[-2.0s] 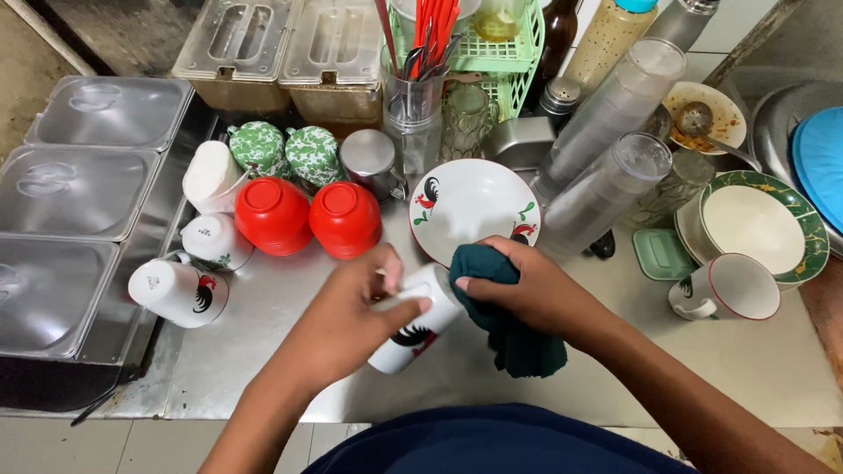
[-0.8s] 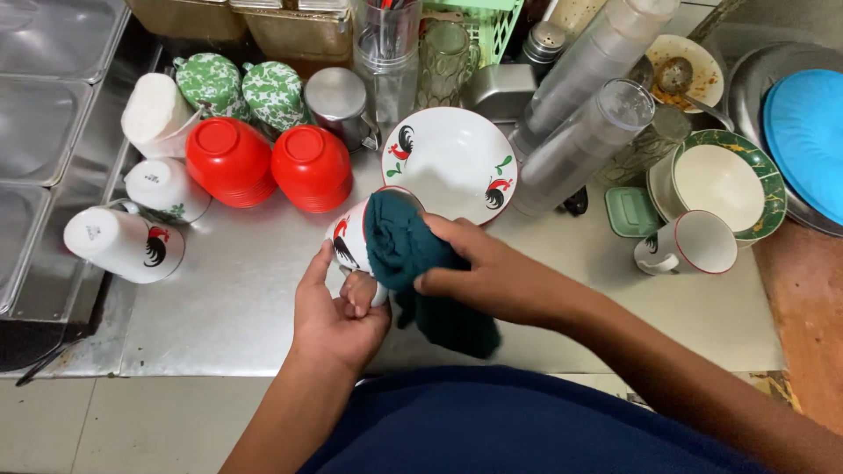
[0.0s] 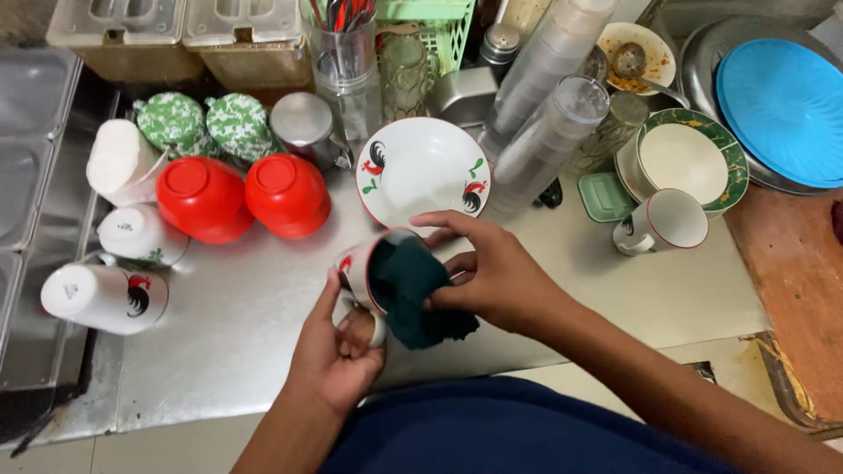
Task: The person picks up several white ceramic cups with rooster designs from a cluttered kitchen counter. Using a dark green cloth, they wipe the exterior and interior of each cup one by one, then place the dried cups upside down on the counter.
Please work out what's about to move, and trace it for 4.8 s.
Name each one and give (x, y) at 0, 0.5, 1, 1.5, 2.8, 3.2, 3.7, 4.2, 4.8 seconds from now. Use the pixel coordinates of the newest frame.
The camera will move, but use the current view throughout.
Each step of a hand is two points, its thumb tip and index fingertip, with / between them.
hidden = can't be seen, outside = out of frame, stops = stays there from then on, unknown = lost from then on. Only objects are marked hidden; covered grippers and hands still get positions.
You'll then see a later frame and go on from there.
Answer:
white rooster mug: (371, 270) (411, 296) (386, 264) (375, 282) (399, 309) (381, 288) (371, 287) (364, 289) (356, 301)
dark green cloth: (416, 290) (438, 314) (415, 269) (413, 294) (433, 324) (421, 289) (408, 287) (413, 282) (428, 255)
left hand: (331, 275)/(339, 310) (374, 286)/(370, 331) (341, 270)/(351, 301) (337, 282)/(350, 320) (370, 259)/(430, 270) (348, 258)/(407, 243) (339, 254)/(397, 240) (324, 258)/(376, 242) (331, 272)/(368, 254)
right hand: (429, 305)/(410, 223) (428, 291)/(416, 261) (420, 288)/(421, 252) (417, 295)/(400, 297) (450, 322)/(433, 307) (446, 270)/(429, 270) (413, 305)/(417, 260) (444, 259)/(426, 257) (463, 213)/(423, 211)

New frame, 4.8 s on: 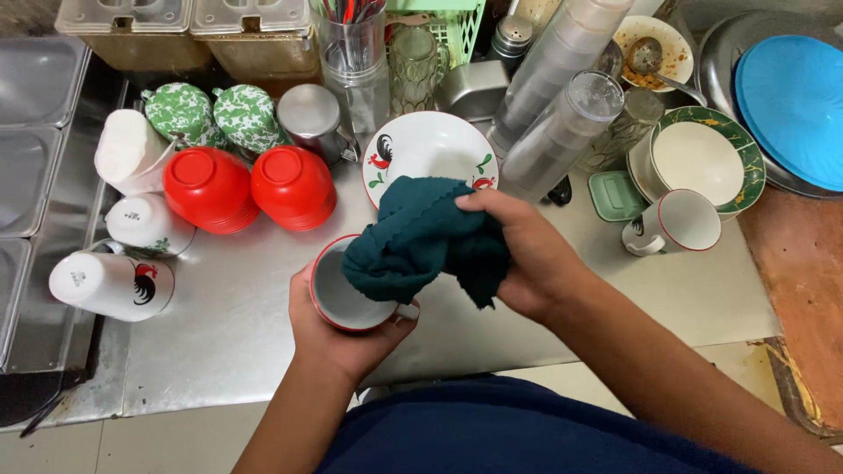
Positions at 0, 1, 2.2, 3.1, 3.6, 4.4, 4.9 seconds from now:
white rooster mug: (353, 284) (373, 269) (348, 273) (379, 300) (323, 272) (318, 253) (350, 240)
dark green cloth: (425, 238) (395, 268) (394, 282) (393, 218) (427, 249) (370, 251) (372, 238)
left hand: (329, 256)/(366, 237) (333, 239)/(386, 231) (314, 242)/(376, 223) (338, 239)/(398, 241) (279, 246)/(330, 230) (286, 222)/(340, 209) (319, 200)/(350, 197)
right hand: (461, 196)/(421, 194) (387, 293)/(387, 250) (380, 295)/(381, 246) (380, 225)/(375, 188) (439, 233)/(419, 221) (381, 288)/(355, 223) (366, 266)/(359, 215)

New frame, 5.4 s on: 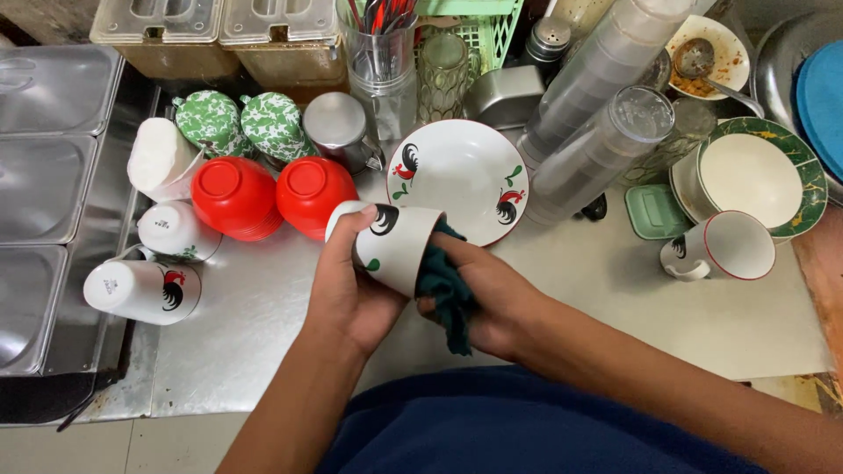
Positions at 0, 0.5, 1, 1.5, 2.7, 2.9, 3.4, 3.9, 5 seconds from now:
white rooster mug: (390, 244) (381, 225) (407, 225) (396, 264) (426, 248) (422, 248) (396, 278) (402, 265) (397, 265)
dark green cloth: (445, 286) (413, 268) (461, 280) (438, 304) (490, 298) (478, 280) (427, 298) (444, 298) (436, 316)
left hand: (368, 212)/(386, 206) (338, 177)/(371, 180) (365, 188)/(393, 176) (346, 209)/(395, 202) (394, 235)/(419, 226) (380, 228)/(412, 229) (362, 232)/(389, 230) (352, 205)/(390, 210) (330, 201)/(390, 195)
right hand: (421, 230)/(403, 244) (401, 282)/(398, 224) (427, 225)/(410, 227) (399, 299)/(394, 276) (457, 244)/(438, 247) (444, 275)/(433, 251) (405, 321)/(390, 269) (412, 308)/(409, 287) (425, 322)/(404, 281)

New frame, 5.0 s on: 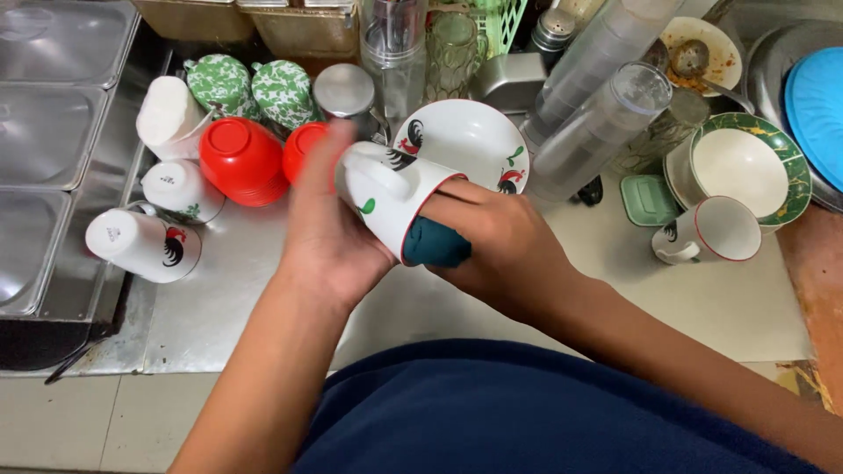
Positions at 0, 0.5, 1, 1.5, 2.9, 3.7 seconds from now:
white rooster mug: (400, 200) (408, 179) (402, 211) (401, 199) (391, 202) (410, 207)
dark green cloth: (436, 244) (459, 229) (438, 240) (434, 237) (433, 244) (461, 238)
left hand: (342, 128)/(396, 134) (366, 164)/(399, 140) (388, 155)/(408, 161) (358, 138)/(406, 147) (330, 136)/(392, 144) (351, 161)/(389, 160)
right hand: (425, 252)/(408, 207) (423, 209)/(418, 203) (418, 258)/(403, 210) (407, 251)/(405, 198) (402, 243)/(399, 220) (429, 240)/(417, 190)

